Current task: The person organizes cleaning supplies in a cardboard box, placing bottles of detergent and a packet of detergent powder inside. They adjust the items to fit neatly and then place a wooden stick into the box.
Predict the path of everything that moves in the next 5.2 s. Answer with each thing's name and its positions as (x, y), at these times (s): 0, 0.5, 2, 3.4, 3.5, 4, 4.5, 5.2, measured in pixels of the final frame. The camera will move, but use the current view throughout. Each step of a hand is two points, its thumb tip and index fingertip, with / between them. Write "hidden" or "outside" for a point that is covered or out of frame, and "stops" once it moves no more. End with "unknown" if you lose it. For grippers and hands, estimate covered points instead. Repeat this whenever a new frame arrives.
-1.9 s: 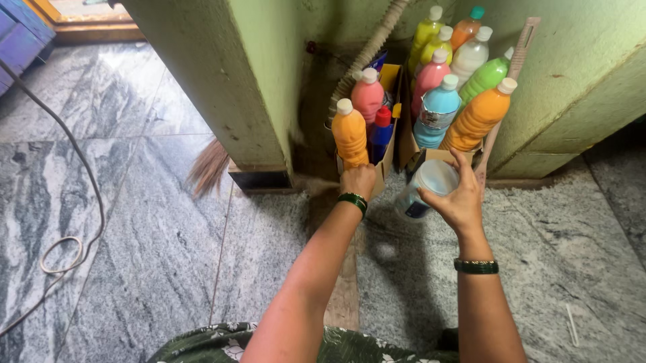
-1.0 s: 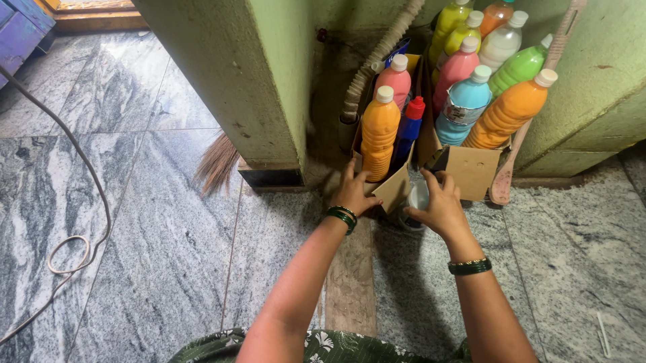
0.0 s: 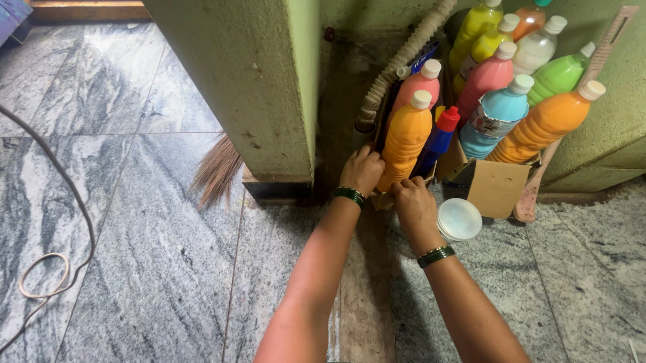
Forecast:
clear plastic jar with white lid: (455, 221) (455, 221) (455, 221) (455, 221) (455, 221) (467, 259) (486, 261) (460, 245)
cardboard box with yellow inner flap: (406, 161) (409, 154) (409, 182) (406, 225) (409, 223) (415, 223) (413, 217) (417, 225)
orange bottle with white cap: (406, 138) (406, 138) (406, 138) (406, 138) (406, 138) (406, 138) (406, 138) (392, 216)
left hand: (378, 163)/(377, 167) (368, 156)/(369, 154) (376, 212)/(370, 213) (380, 277)/(384, 250) (384, 277)/(387, 247) (404, 286)/(390, 244) (401, 281)/(392, 241) (404, 250)/(367, 201)
right hand: (396, 195)/(395, 194) (393, 193)/(394, 186) (404, 239)/(406, 234) (401, 285)/(394, 266) (415, 279)/(412, 261) (451, 275)/(496, 238) (481, 278)/(527, 238) (454, 262)/(501, 236)

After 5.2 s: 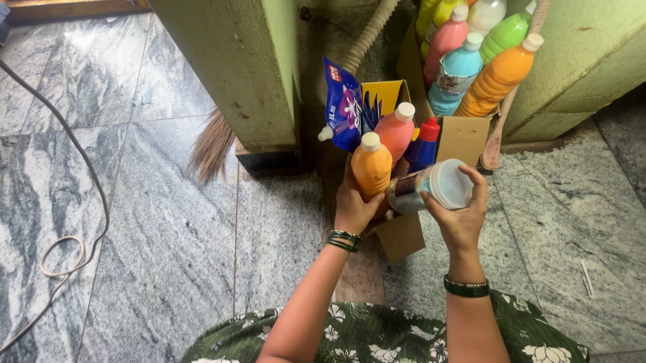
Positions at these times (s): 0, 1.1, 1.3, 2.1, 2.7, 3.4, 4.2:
clear plastic jar with white lid: (431, 188) (415, 190) (412, 191) (455, 196) (454, 208) stops
orange bottle with white cap: (371, 166) (371, 170) (375, 172) (394, 190) stops
left hand: (383, 195)/(350, 158) (384, 192)/(351, 155) (380, 199)/(350, 156) (393, 236)/(363, 183) (370, 234)/(357, 193) (354, 214)/(352, 212) (379, 230)/(378, 231)
right hand: (423, 195)/(459, 169) (399, 203)/(425, 172) (396, 204)/(422, 172) (435, 194)/(477, 181) (389, 231)/(388, 210) (389, 232)/(389, 226) (392, 242)/(394, 234)

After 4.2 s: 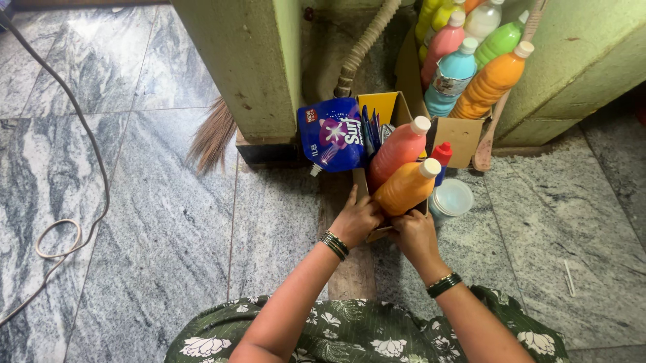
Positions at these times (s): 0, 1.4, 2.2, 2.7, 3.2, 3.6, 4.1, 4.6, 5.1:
left hand: (376, 222)/(375, 223) (372, 254)/(353, 215) (359, 235)/(353, 218) (356, 233)/(353, 221) (362, 234)/(352, 219) (354, 231)/(350, 216) (359, 237)/(343, 193) (363, 229)/(357, 191) (369, 231)/(372, 183)
right hand: (388, 234)/(391, 227) (370, 241)/(372, 232) (358, 233)/(365, 233) (356, 232)/(362, 231) (366, 232)/(369, 227) (389, 218)/(395, 218) (381, 215)/(420, 191) (376, 215)/(421, 191) (414, 198)/(475, 173)

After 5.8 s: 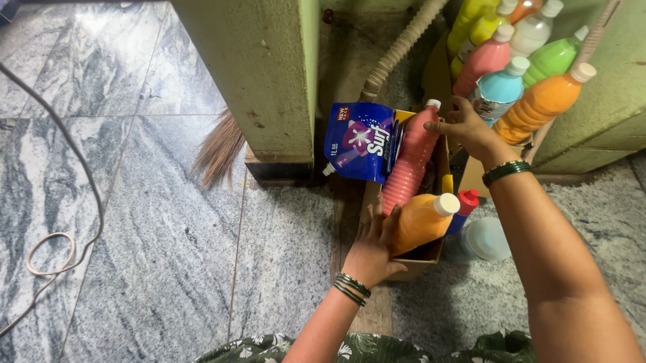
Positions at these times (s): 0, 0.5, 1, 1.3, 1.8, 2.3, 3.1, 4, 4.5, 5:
clear plastic jar with white lid: (478, 241) (478, 241) (478, 241) (478, 241) (478, 241) (478, 241) (480, 235) (493, 171) (456, 171) (436, 183)
cardboard box with yellow inner flap: (409, 204) (409, 203) (400, 208) (401, 211) (405, 217) (408, 217) (416, 210) stops
pink bottle with white cap: (413, 154) (413, 155) (406, 160) (402, 181) (413, 190) (418, 173) (425, 172) (425, 172) (410, 177) (406, 177)
left hand: (406, 272)/(395, 204) (415, 272)/(391, 198) (414, 267)/(384, 196) (413, 268)/(382, 193) (415, 273)/(384, 197) (410, 276)/(376, 209) (450, 288)/(477, 262) (459, 242)/(464, 222) (410, 180)/(394, 128) (417, 188)/(411, 159)
right hand: (431, 126)/(451, 98) (423, 119)/(436, 102) (417, 135)/(420, 121) (413, 173)/(406, 157) (422, 180)/(411, 166) (453, 157)/(429, 146) (475, 249)/(502, 204) (485, 189)/(548, 155) (451, 196)/(474, 150) (428, 206)/(439, 163)

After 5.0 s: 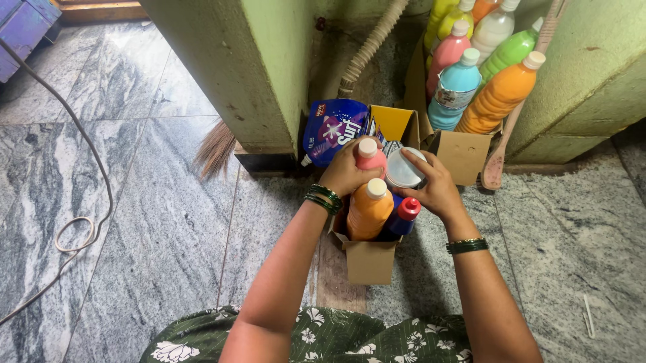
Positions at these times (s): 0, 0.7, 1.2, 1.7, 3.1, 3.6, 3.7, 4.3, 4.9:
clear plastic jar with white lid: (405, 168) (406, 166) (402, 167) (395, 160) (417, 164) (422, 166) (423, 168) stops
left hand: (381, 171)/(377, 146) (360, 222)/(339, 184) (381, 244)/(349, 188) (380, 239)/(347, 185) (407, 160)/(404, 155) (408, 168)/(411, 148) (410, 156)/(411, 150) (410, 159)/(410, 154) (412, 165)/(413, 159)
right hand: (395, 189)/(402, 149) (394, 186)/(418, 142) (395, 185)/(404, 143) (392, 178)/(399, 139) (414, 176)/(427, 164) (417, 178)/(416, 171) (417, 177)/(417, 170) (421, 177)/(419, 164) (421, 177)/(420, 164)

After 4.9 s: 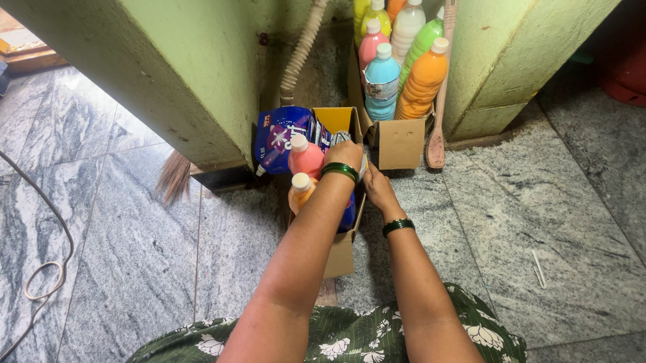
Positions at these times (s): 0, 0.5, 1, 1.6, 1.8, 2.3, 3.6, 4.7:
clear plastic jar with white lid: (361, 164) (360, 167) (353, 166) (345, 163) stops
cardboard box with yellow inner flap: (333, 192) (331, 190) (329, 188) (331, 191) (330, 193) (325, 202) (327, 189) (329, 176)
left hand: (356, 160)/(356, 153) (350, 166)/(351, 159) (356, 170)/(356, 158) (356, 152)/(362, 136) (348, 132)/(346, 94) (328, 186)/(293, 136) (319, 241)/(294, 204) (319, 228)/(298, 191)
right hand: (367, 169)/(366, 158) (370, 153)/(368, 147) (345, 164)/(353, 143) (356, 157)/(358, 145) (364, 150)/(360, 143) (331, 187)/(337, 167) (327, 219)/(355, 196) (324, 224)/(353, 187)

